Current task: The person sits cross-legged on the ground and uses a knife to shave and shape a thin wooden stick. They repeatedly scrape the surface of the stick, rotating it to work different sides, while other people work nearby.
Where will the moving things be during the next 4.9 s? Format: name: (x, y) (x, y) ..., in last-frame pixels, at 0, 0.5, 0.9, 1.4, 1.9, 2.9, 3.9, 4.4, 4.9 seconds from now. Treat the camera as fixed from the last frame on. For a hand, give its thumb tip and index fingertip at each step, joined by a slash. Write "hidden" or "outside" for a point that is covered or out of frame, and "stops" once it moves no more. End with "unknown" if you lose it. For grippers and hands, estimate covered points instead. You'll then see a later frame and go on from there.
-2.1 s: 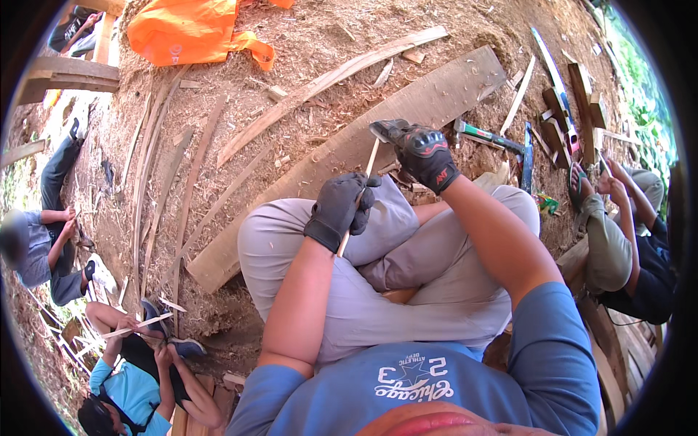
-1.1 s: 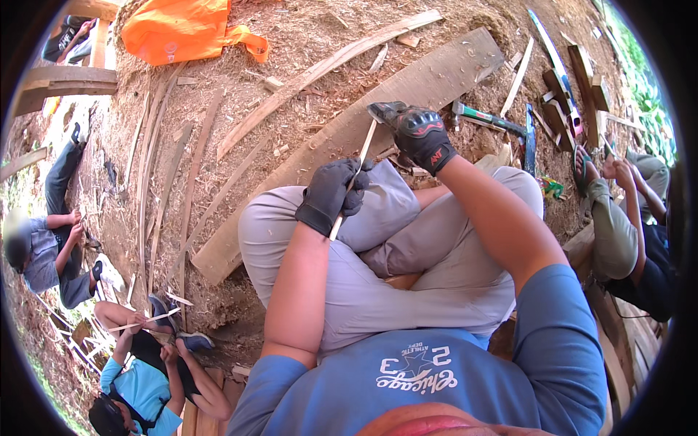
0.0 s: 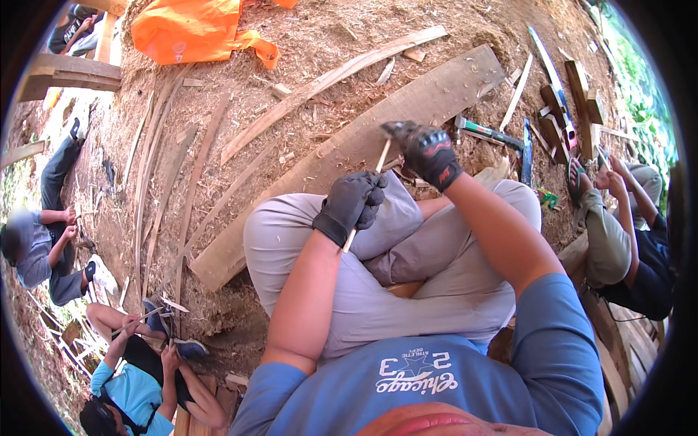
thin wooden stick: (369, 191) (378, 170) (381, 157) (391, 143) (414, 115) (405, 105) (402, 102) (393, 103) (395, 100)
brown sandpaper piece: (394, 130) (393, 120) (448, 76) (405, 116) (424, 92) (413, 96) (412, 100) (397, 114) (402, 106)
left hand: (373, 176)/(383, 183) (376, 164)/(387, 178) (373, 157)/(387, 173) (384, 158)/(397, 156) (386, 160)/(399, 164) (384, 156)/(389, 150) (378, 157)/(389, 155) (374, 157)/(383, 157) (374, 158)/(384, 161)
right hand: (397, 152)/(377, 141) (408, 133)/(392, 116) (441, 93)/(434, 81) (409, 122)/(401, 123) (427, 89)/(413, 92) (412, 95)/(407, 103) (411, 106)/(400, 109) (398, 124)/(386, 122) (404, 111)/(391, 105)

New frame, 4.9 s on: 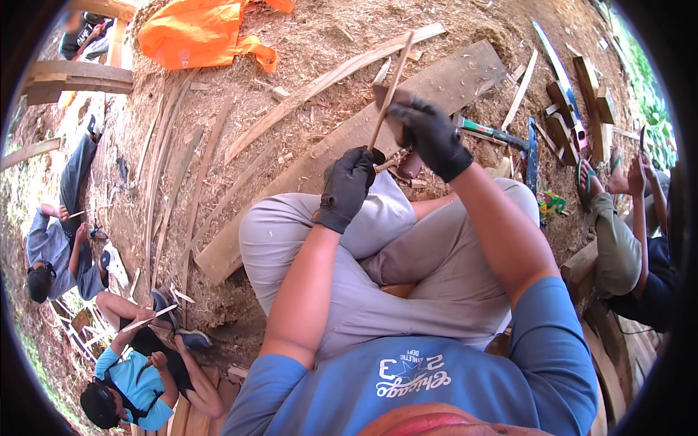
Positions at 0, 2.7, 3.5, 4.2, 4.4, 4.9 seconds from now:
thin wooden stick: (387, 100) (393, 111) (400, 95) (449, 276) (435, 314) (386, 296)
brown sandpaper piece: (392, 106) (383, 130) (417, 104) (402, 262) (396, 268) (614, 179)
left hand: (366, 158)/(377, 161) (372, 164)/(367, 169) (373, 158)/(366, 158) (376, 323)/(366, 313) (372, 343)/(361, 333) (339, 337)/(345, 317)
right hand: (393, 111)/(381, 105) (394, 140)/(393, 144) (429, 106)/(423, 106) (424, 265)/(414, 256) (429, 272)/(424, 266) (599, 194)/(601, 170)

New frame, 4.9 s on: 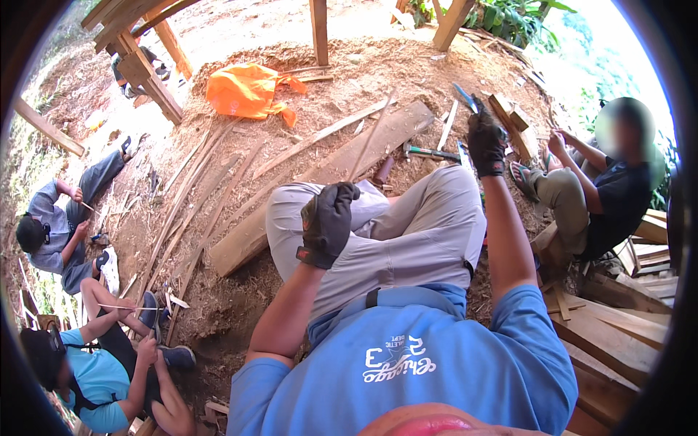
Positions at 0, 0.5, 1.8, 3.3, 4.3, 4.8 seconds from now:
thin wooden stick: (368, 142) (368, 136) (381, 146) (397, 163) (388, 146) (381, 162)
brown sandpaper piece: (478, 106) (405, 156) (404, 171) (395, 167) (420, 164) (427, 166)
left hand: (347, 187)/(349, 192) (346, 182)/(361, 196) (354, 191)/(372, 207) (364, 203)/(384, 216) (377, 183)/(381, 188) (367, 192)/(375, 194)
right hand: (472, 115)/(472, 109) (419, 179)/(410, 162) (407, 175)/(400, 177) (395, 168)/(388, 175) (425, 156)/(415, 152) (431, 158)/(422, 153)

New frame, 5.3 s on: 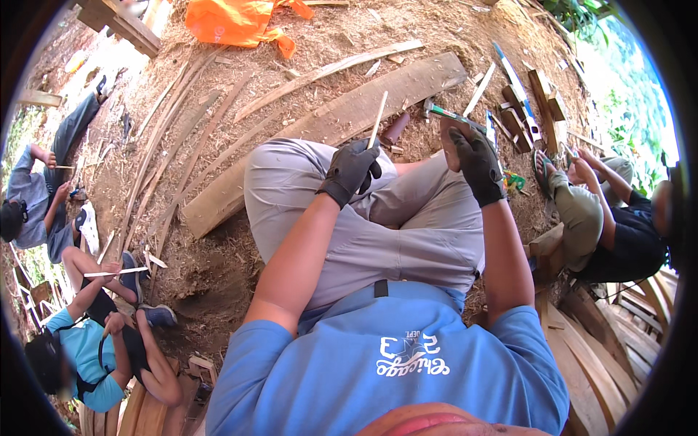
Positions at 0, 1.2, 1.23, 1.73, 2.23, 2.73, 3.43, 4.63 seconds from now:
thin wooden stick: (372, 142) (353, 138) (352, 138) (348, 151) stops
brown sandpaper piece: (453, 138) (360, 109) (362, 110) (360, 121) (352, 125) (359, 116) (359, 122) (355, 125)
left hand: (378, 146)/(382, 155) (350, 144)/(363, 147) (350, 144)/(363, 146) (352, 130)/(364, 136) (349, 130)/(359, 136) stops
right hand: (453, 130)/(454, 125) (371, 121)/(360, 110) (373, 122)/(362, 110) (373, 126)/(358, 113) (364, 131)/(350, 121) stops

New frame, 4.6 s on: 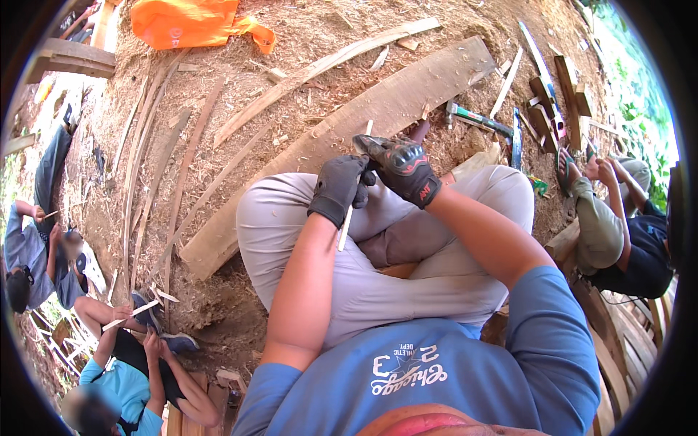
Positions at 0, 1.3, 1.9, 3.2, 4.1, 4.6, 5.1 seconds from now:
brown sandpaper piece: (365, 144) (366, 140) (366, 138) (369, 125) (370, 129) (369, 130) (362, 144)
right hand: (378, 151)/(362, 134) (374, 150)/(368, 135) (380, 149)/(375, 140) (385, 140)/(374, 127) (379, 143)/(369, 128) (385, 142)/(374, 126) (375, 147)/(362, 131)

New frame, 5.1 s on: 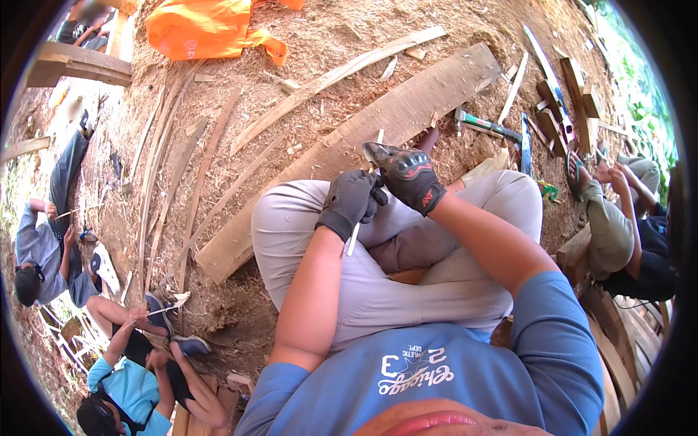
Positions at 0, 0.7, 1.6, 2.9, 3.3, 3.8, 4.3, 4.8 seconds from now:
brown sandpaper piece: (374, 152) (378, 153) (381, 134) (373, 154) (379, 133) (371, 153) (382, 132) (379, 144)

